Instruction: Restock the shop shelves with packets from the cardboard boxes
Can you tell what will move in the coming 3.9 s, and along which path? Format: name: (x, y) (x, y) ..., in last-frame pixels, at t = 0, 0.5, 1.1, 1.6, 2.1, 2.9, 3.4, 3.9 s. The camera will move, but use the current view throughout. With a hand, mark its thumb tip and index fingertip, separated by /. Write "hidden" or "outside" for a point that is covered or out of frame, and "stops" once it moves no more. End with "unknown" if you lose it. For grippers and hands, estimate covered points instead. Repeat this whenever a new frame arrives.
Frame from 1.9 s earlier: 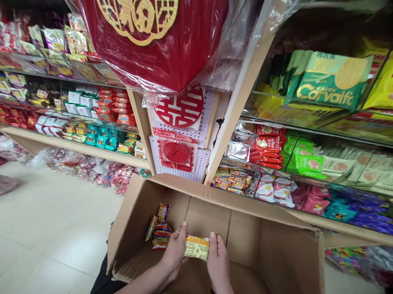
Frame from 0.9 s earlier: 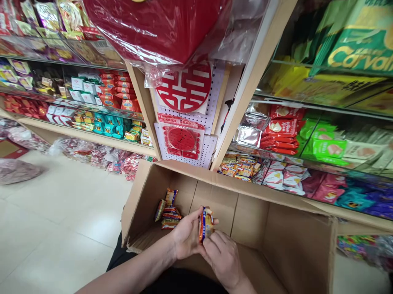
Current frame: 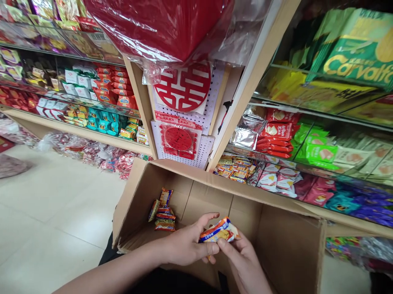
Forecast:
yellow, orange and blue biscuit packet: (219, 233) (255, 174) (235, 166) hidden hidden hidden hidden hidden
left hand: (220, 246)/(221, 217) (192, 164)/(183, 169) (186, 164)/(186, 167) stops
right hand: (224, 239)/(221, 228) (260, 178)/(255, 171) (242, 172)/(235, 170) (240, 173)/(238, 174) (227, 166)/(225, 160) (227, 156)/(227, 154) unknown

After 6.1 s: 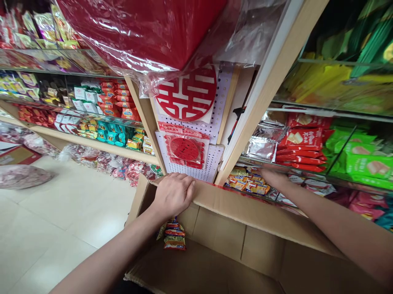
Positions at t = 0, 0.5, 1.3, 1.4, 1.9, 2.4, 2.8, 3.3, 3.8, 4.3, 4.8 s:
left hand: (194, 183)/(191, 188) (193, 183)/(191, 186) (194, 183)/(191, 187) (194, 183)/(191, 187) (194, 183)/(190, 186) (193, 183)/(191, 186) (192, 183)/(190, 187) (192, 184)/(190, 187) (192, 184)/(191, 187) (191, 184)/(190, 186) (227, 210)/(230, 196)
right hand: (257, 169)/(255, 169) (241, 177)/(239, 171) (242, 170)/(242, 170) (244, 170)/(242, 170) (251, 172)/(243, 171) (254, 174)/(242, 172) (252, 176)/(245, 176) (252, 178)/(242, 171) (245, 173)/(247, 172) (254, 178)/(246, 173) (274, 233)/(271, 217)

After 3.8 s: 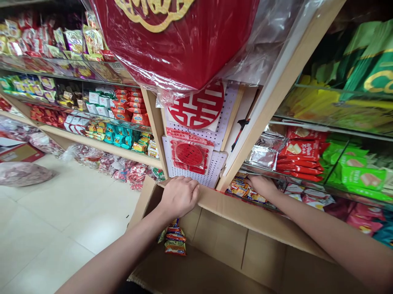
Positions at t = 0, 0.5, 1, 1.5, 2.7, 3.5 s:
yellow, orange and blue biscuit packet: hidden hidden (260, 218) (249, 245) (254, 260) (245, 184)
left hand: (198, 187)/(196, 190) (197, 187)/(195, 189) (234, 210)/(236, 198) (238, 225)/(227, 229) (233, 230)/(227, 241) (205, 187)/(204, 187)
right hand: (247, 179)/(249, 179) (256, 185)/(249, 180) (276, 233)/(273, 220) (277, 246)/(263, 247) (275, 280)/(270, 248) (252, 186)/(250, 182)

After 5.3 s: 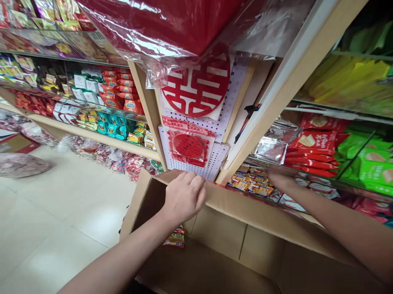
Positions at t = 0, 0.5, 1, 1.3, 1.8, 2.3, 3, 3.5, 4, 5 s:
yellow, orange and blue biscuit packet: hidden hidden hidden (262, 185) (263, 237) (258, 254) outside (310, 216) (249, 174) hidden
left hand: (204, 185)/(201, 186) (203, 185)/(201, 187) (203, 186)/(200, 188) (205, 186)/(209, 179) (259, 237)/(241, 217) (237, 227)/(236, 233) outside/(263, 267) (207, 200)/(206, 192) (193, 185)/(195, 183) (191, 184)/(195, 182)

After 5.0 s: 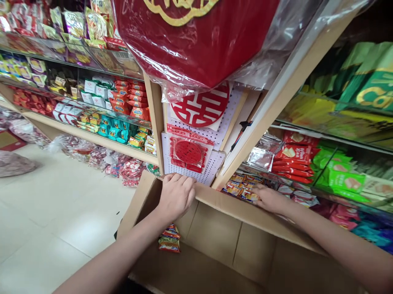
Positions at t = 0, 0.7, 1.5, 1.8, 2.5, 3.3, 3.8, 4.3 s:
yellow, orange and blue biscuit packet: hidden hidden (223, 248) (221, 249) (226, 249) (272, 255) (262, 192) hidden
left hand: (193, 185)/(196, 184) (188, 210)/(186, 203) (216, 225)/(214, 237) (214, 226)/(209, 240) (213, 229)/(213, 239) (220, 227)/(218, 226) (201, 189)/(197, 192) (199, 188)/(195, 192)
right hand: (255, 199)/(249, 192) (268, 278)/(266, 270) (240, 244)/(230, 250) (239, 247)/(231, 257) (229, 253)/(226, 248) (277, 265)/(273, 240) (264, 196)/(260, 189) (256, 185)/(258, 182)

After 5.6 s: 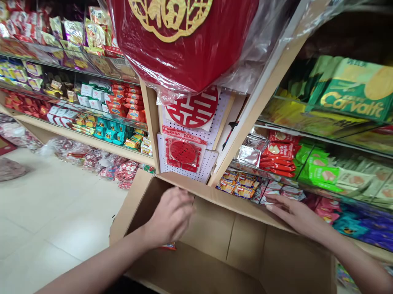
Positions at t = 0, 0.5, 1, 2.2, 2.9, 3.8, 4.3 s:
yellow, orange and blue biscuit packet: hidden hidden hidden (222, 240) (250, 184) hidden hidden
left hand: (188, 211)/(199, 205) (174, 231)/(173, 225) unknown
right hand: (269, 207)/(264, 199) (277, 216)/(272, 211) (279, 222)/(276, 213) (230, 243)/(227, 238) (252, 187)/(254, 186) unknown

